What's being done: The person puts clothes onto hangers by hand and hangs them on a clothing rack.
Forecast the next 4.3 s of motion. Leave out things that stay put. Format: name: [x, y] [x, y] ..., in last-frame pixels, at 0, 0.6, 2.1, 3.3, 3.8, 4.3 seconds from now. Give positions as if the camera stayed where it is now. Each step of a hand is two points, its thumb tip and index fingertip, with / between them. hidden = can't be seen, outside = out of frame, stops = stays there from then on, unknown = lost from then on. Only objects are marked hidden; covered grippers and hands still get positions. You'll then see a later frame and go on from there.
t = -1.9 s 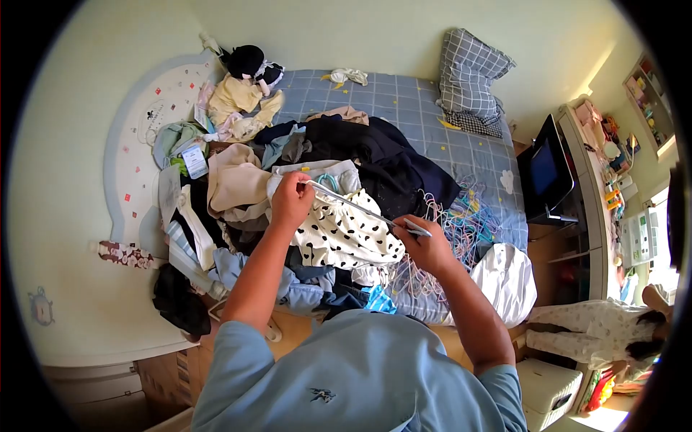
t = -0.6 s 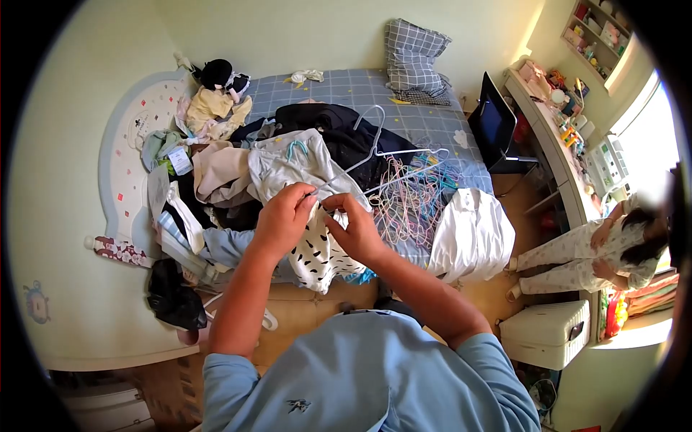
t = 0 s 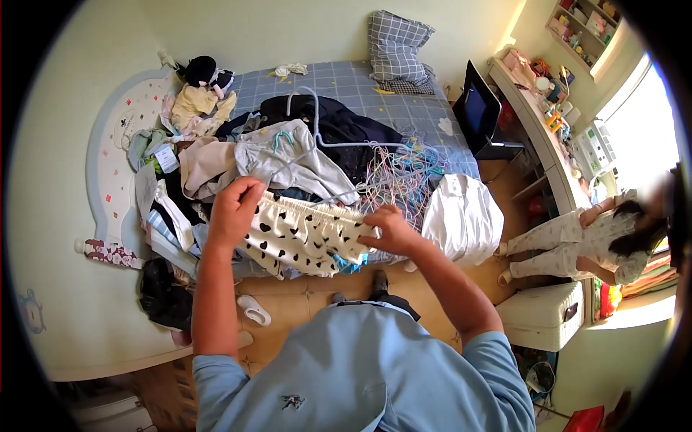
cream shorts with black hearts: [306, 235] [329, 223] [481, 219] [471, 211] stops
light blue hanger: [322, 157] [335, 190] [492, 165] [456, 162] hidden hidden
light blue hanger: hidden hidden hidden [424, 164] [399, 166] [365, 145]
left hand: [261, 186]/[261, 188] [271, 212]/[270, 210] [442, 227]/[437, 216] [428, 198]/[417, 194] [399, 185]/[401, 183] [294, 161]/[285, 159]
right hand: [364, 241]/[367, 228] [404, 210]/[406, 200] [490, 179]/[491, 181] [421, 157]/[421, 159] [423, 133]/[426, 120] [375, 144]/[375, 151]

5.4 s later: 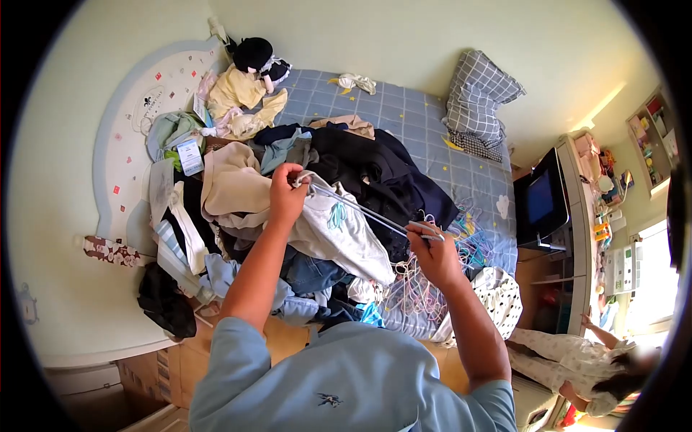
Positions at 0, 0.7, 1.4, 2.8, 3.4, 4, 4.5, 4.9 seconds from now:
light gray drawstring shorts: [341, 229] [382, 295] [390, 358] [353, 370] [397, 376] [467, 367] [489, 329] [478, 309]
light blue hanger: [381, 219] [462, 301] [461, 357] [378, 376] [438, 386] [498, 380] [518, 310] [492, 281]
left hand: [307, 178]/[300, 169] [388, 276]/[400, 265] [395, 372]/[396, 367] [294, 392]/[297, 386] [374, 412]/[383, 406] [423, 388]/[428, 379] [459, 343]/[459, 329] [442, 324]/[437, 314]
right hand: [412, 236]/[410, 228] [490, 319]/[488, 312] [499, 359]/[510, 355] [438, 394]/[450, 391] [444, 395]/[449, 390] [502, 388]/[506, 388] [518, 311]/[521, 313] [494, 280]/[498, 276]

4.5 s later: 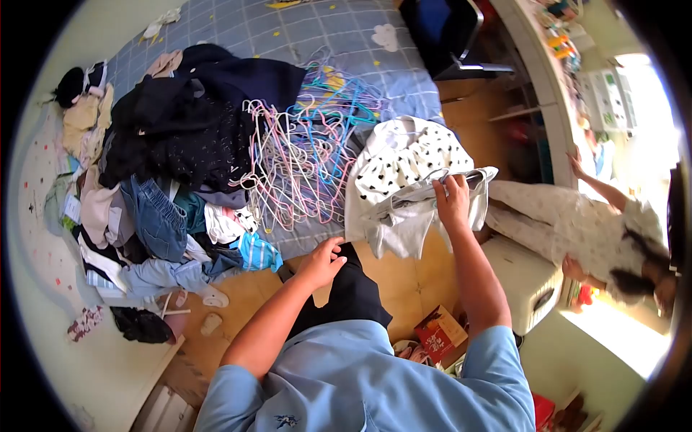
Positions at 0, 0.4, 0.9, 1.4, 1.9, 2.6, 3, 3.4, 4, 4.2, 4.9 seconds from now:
light gray drawstring shorts: [416, 211] [401, 183] [414, 175] stops
light blue hanger: [438, 179] [391, 141] [388, 136] [388, 136] [388, 136] hidden hidden hidden hidden hidden hidden
black T-shirt with white trim: [157, 113] [157, 113] [157, 113] [157, 113] [157, 113] [164, 109] [139, 156] [134, 159] [123, 209] [111, 233] [139, 183]
pale green hanger: hidden hidden [287, 157] [254, 157] [191, 163] [170, 171] [147, 151] [109, 197] [149, 177] [124, 172] [128, 202]
left hand: [344, 261]/[339, 239] [318, 236]/[309, 223] [302, 239]/[293, 235] [265, 221]/[269, 217] [172, 224]/[160, 211] [137, 119]/[132, 116] [115, 243]/[115, 245] [110, 202]/[127, 200] [58, 294]/[53, 272] [58, 292]/[56, 271] [130, 214]/[107, 202]
right hand: [436, 184]/[443, 184] [390, 141]/[397, 132] [302, 188]/[307, 188] [286, 183]/[295, 174] [194, 167]/[194, 173] [168, 193]/[171, 198] [138, 181]/[150, 181] [120, 248]/[124, 234] [137, 202]/[149, 204] [119, 204]/[126, 204] [134, 213]/[144, 217]

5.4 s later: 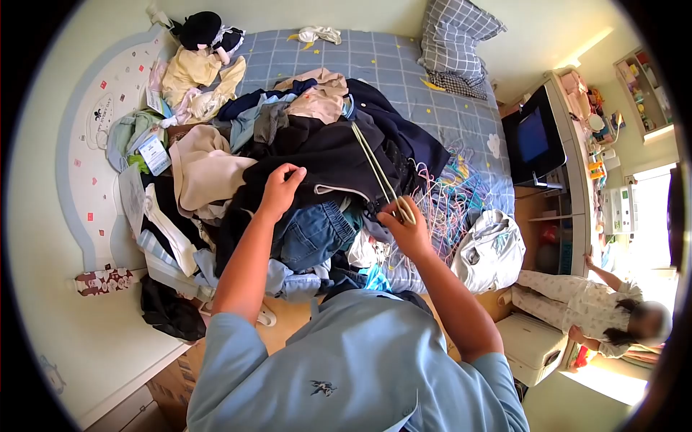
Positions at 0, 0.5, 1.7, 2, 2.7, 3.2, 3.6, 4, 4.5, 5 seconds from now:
black T-shirt with white trim: [319, 173] [317, 171] [377, 350] [393, 370] [316, 352] [315, 355] [320, 363] [353, 376] [360, 384] [346, 369]
pale green hanger: [381, 178] [331, 157] [428, 332] [477, 348] [376, 395] [370, 403] [377, 389] [378, 389] [384, 384] [362, 380]
left hand: [304, 170]/[301, 174] [286, 193]/[269, 187] outside [346, 426]/[346, 431] [284, 360]/[272, 360] [279, 363]/[271, 363] [360, 386]/[355, 383] [359, 388]/[356, 388] [357, 391]/[353, 387] [316, 396]/[316, 394]
right hand: [380, 217]/[388, 211] [338, 201]/[345, 198] [423, 368]/[435, 358] [459, 373]/[469, 368] [397, 411]/[394, 409] [383, 421]/[379, 421] [363, 387]/[359, 380] [383, 398]/[384, 391] [391, 406]/[390, 407] [421, 369]/[424, 367]

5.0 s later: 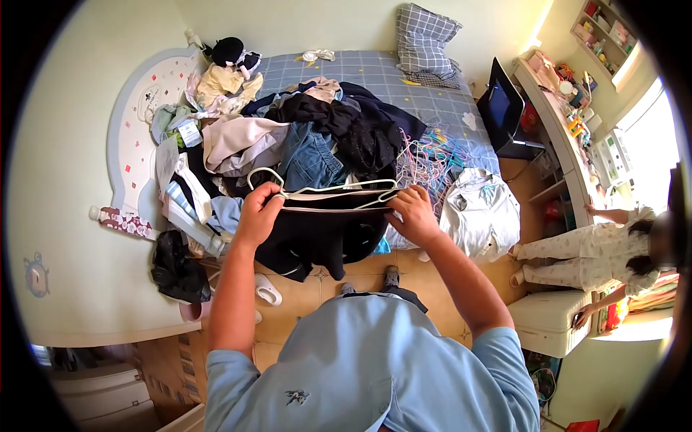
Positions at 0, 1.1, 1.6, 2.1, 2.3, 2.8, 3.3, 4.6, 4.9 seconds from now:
black T-shirt with white trim: [322, 235] [338, 232] [366, 224] [404, 231] [431, 240] [489, 257] [499, 236] [481, 205] [481, 205]
pale green hanger: [324, 193] [330, 186] [378, 173] [443, 193] [480, 213] [527, 234] [518, 203] [467, 168] [467, 168]
left hand: [281, 198]/[282, 199] [311, 189]/[312, 185] [308, 189]/[306, 183] [375, 201]/[376, 185] [401, 226]/[398, 218] [469, 260]/[465, 258] [484, 235]/[478, 231] [441, 222]/[436, 223] [416, 205]/[407, 216]
right hand: [391, 216]/[391, 206] [373, 196]/[369, 187] [433, 186]/[432, 178] [481, 201]/[483, 199] [518, 218]/[519, 217] [558, 223]/[561, 221] [539, 180]/[542, 180] [414, 150]/[414, 153] [438, 151]/[436, 155]

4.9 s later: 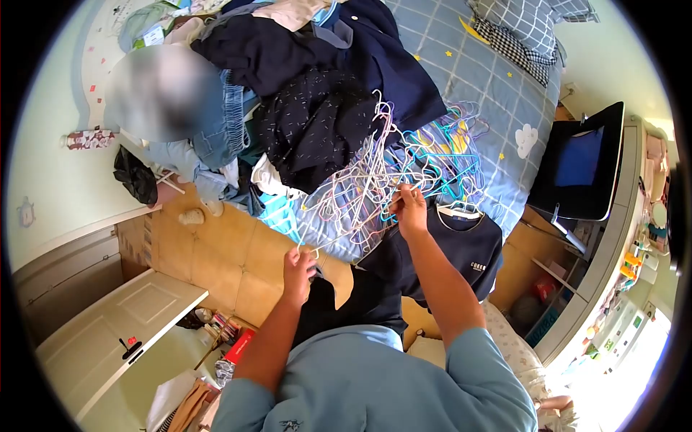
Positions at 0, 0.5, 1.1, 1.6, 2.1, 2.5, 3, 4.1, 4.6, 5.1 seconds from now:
white hanger: [351, 205] [317, 230] [259, 241] [241, 185] [234, 131] [226, 128] [212, 105] [132, 111] [92, 112] [157, 148]
black and gray garment: [265, 54] [265, 54] [265, 54] [265, 54] [265, 54] [271, 53] [229, 92] [178, 85] [192, 136] [207, 139]
left hand: [306, 251]/[298, 249] [278, 271]/[284, 276] [226, 271]/[229, 268] [225, 270]/[221, 247] [202, 100]/[194, 80] [218, 37]/[219, 32] [165, 183]/[167, 170] [84, 106]/[108, 77] [120, 123]/[114, 95] [58, 159]/[61, 152]
right hand: [405, 184]/[399, 188] [389, 209]/[391, 202] [264, 251]/[275, 240] [243, 186]/[239, 185] [231, 143]/[230, 167] [220, 141]/[215, 156] [196, 128]/[201, 123] [121, 129]/[138, 122] [93, 135]/[98, 122] [147, 194]/[162, 189]

